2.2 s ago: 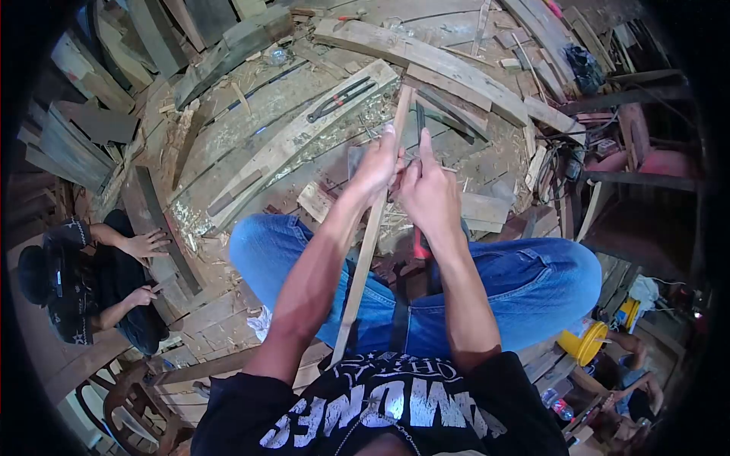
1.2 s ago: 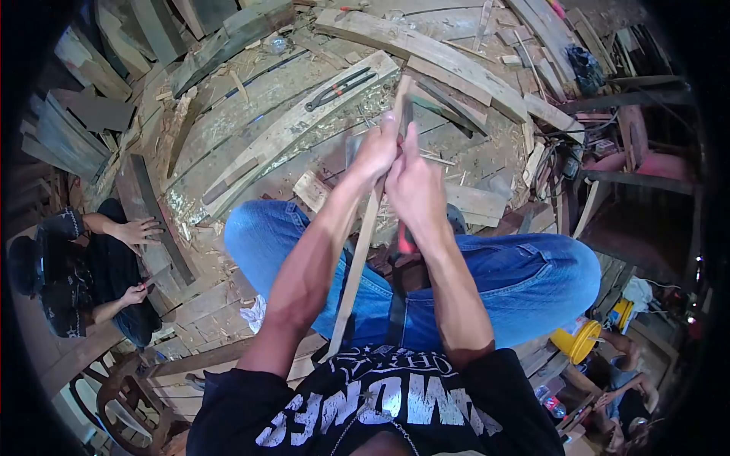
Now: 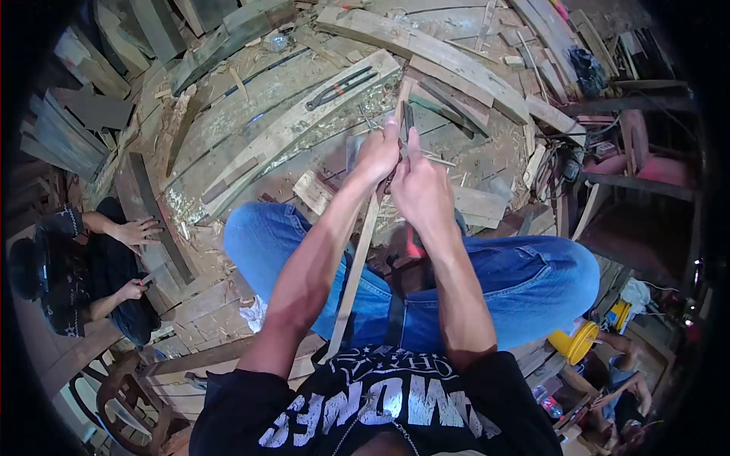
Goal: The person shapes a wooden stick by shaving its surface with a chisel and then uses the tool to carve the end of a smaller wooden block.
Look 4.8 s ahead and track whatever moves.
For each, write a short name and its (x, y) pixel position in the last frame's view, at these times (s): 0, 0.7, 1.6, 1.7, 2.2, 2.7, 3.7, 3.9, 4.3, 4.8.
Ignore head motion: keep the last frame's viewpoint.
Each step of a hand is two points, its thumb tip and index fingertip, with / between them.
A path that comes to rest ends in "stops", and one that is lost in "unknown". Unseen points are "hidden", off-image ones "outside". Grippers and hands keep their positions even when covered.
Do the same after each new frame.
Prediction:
red-handled chisel blade: (408, 124) (418, 105) (406, 123) (416, 106) (406, 111) (434, 77) (406, 127) (414, 113) (411, 125) (415, 119)
left hand: (391, 119)/(396, 150) (391, 119)/(404, 154) (390, 118)/(401, 145) (390, 121)/(403, 145) (387, 114)/(401, 148) (398, 122)/(410, 152) (389, 110)/(405, 139) (391, 114)/(409, 142) (394, 117)/(410, 145) (387, 118)/(403, 144)
right hand: (401, 163)/(415, 134) (410, 144)/(423, 118) (399, 162)/(414, 134) (406, 147)/(419, 122) (400, 152)/(415, 124) (426, 106)/(440, 83) (400, 170)/(412, 141) (405, 161)/(419, 133) (403, 168)/(418, 139) (407, 156)/(420, 129)

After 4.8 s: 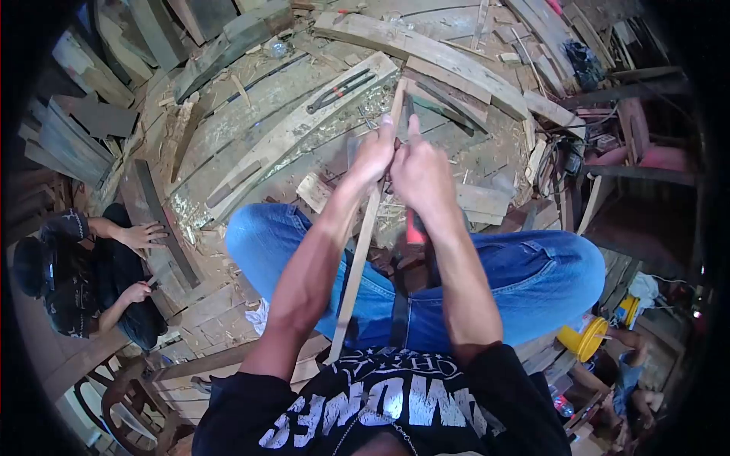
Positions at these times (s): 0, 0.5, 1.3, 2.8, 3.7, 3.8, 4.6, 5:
red-handled chisel blade: (409, 112) (407, 118) (410, 119) (399, 137) (406, 109) (400, 122) (399, 125) (395, 118)
right hand: (403, 148)/(415, 122) (402, 157)/(414, 131) (405, 155)/(416, 135) (401, 181)/(408, 149) (400, 149)/(408, 125) (397, 161)/(402, 136) (399, 169)/(402, 144) (397, 157)/(399, 128)

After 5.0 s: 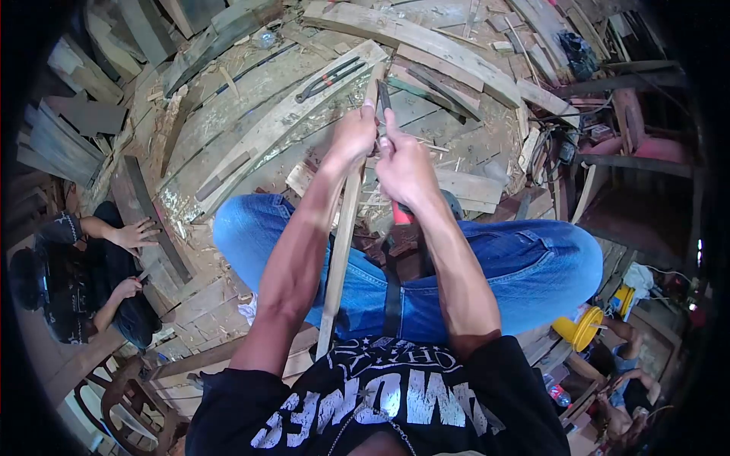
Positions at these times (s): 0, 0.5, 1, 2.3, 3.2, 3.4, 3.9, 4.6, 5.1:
red-handled chisel blade: (384, 104) (384, 109) (393, 111) (399, 108) (398, 106) (400, 106) (407, 104) (408, 108) (394, 100)
left hand: (367, 103)/(377, 128) (371, 107)/(378, 131) (379, 112)/(386, 133) (380, 113)/(388, 136) (382, 111)/(391, 134) (383, 115)/(390, 139) (386, 117)/(397, 140) (387, 117)/(390, 139) (371, 111)/(377, 135)
right hand: (386, 143)/(388, 113) (381, 152)/(388, 119) (390, 149)/(396, 121) (389, 145)/(396, 118) (396, 144)/(402, 120) (394, 143)/(400, 118) (400, 139)/(408, 113) (405, 146)/(409, 124) (392, 130)/(398, 99)

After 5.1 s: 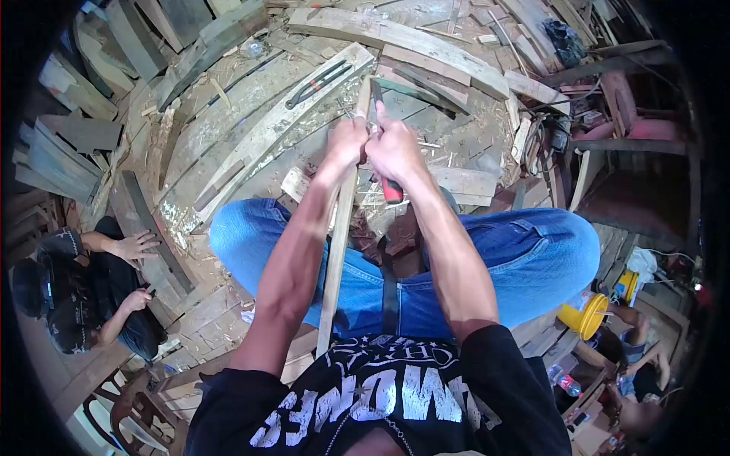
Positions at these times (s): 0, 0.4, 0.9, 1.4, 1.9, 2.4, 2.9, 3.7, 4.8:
long wooden stick: (343, 213) (347, 222) (358, 206) (386, 186) (454, 191) (468, 175) (359, 189) (362, 198) (369, 220)
red-handled chisel blade: (378, 98) (482, 19) (431, 108) (499, 93) (580, 125) (558, 106) (447, 143) (406, 144) (415, 98)
left hand: (358, 112)/(365, 135) (371, 123)/(376, 146) (388, 101)/(399, 135) (402, 114)/(430, 161) (466, 198)/(450, 186) (490, 151)/(481, 156) (378, 49)/(402, 93) (372, 80)/(384, 109) (385, 105)/(397, 136)
right hand: (378, 127)/(382, 98) (468, 43)/(479, 28) (431, 134)/(441, 110) (494, 143)/(467, 108) (518, 159)/(520, 102) (506, 153)/(511, 95) (446, 171)/(445, 175) (405, 164)/(416, 169) (406, 120)/(412, 132)

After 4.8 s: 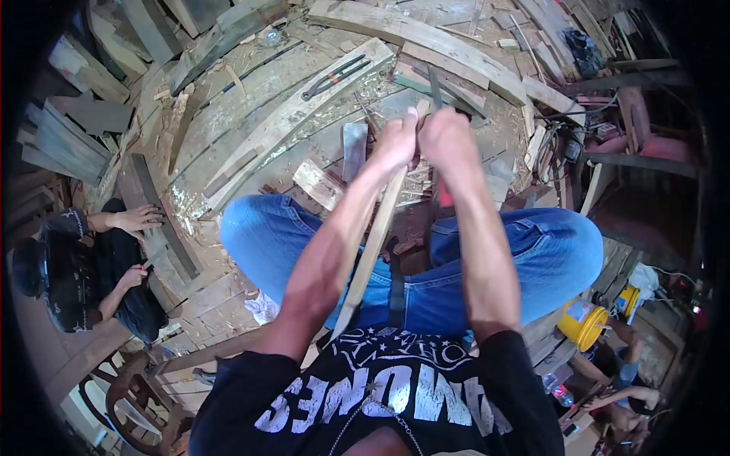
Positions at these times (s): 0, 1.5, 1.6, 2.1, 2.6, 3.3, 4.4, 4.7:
red-handled chisel blade: (437, 100) (410, 146) (408, 142) (437, 118) (426, 148) (443, 124) (434, 163) (433, 168)
left hand: (405, 105)/(415, 136) (394, 96)/(406, 128) (394, 96)/(405, 128) (402, 103)/(414, 134) (407, 99)/(414, 132) (414, 107)/(421, 143) (412, 106)/(423, 138) (408, 122)/(421, 153)
right hand: (426, 122)/(431, 134) (406, 162)/(409, 181) (402, 162)/(406, 177) (431, 124)/(432, 147) (426, 160)/(428, 178) (438, 132)/(444, 155) (432, 177)/(439, 194) (434, 179)/(439, 197)

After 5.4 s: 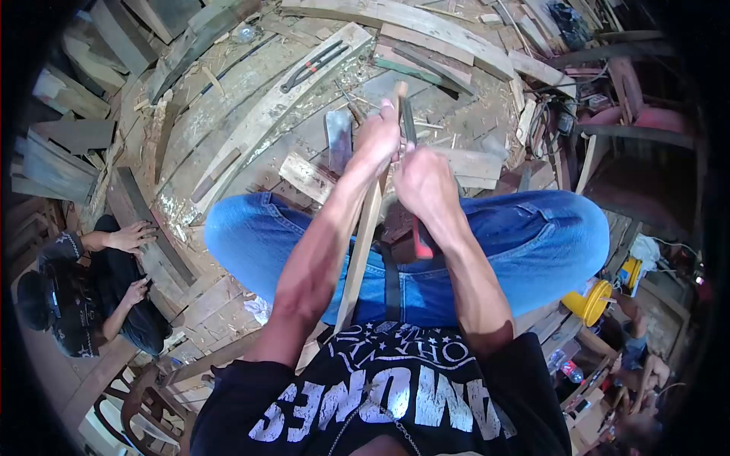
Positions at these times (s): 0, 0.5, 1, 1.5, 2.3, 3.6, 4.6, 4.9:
red-handled chisel blade: (409, 133) (429, 127) (421, 146) (410, 136) (422, 128) (410, 135) (432, 142) (428, 144)
left hand: (387, 101)/(401, 137) (389, 98)/(407, 138) (396, 99)/(406, 135) (386, 91)/(399, 130) (395, 106)/(404, 139) (390, 101)/(396, 134) (403, 101)/(416, 130) (404, 104)/(415, 131)
right hand: (407, 147)/(412, 167) (429, 140)/(431, 166) (421, 160)/(425, 179) (406, 156)/(409, 167) (415, 142)/(416, 160) (403, 149)/(408, 166) (434, 152)/(435, 174) (427, 156)/(431, 177)

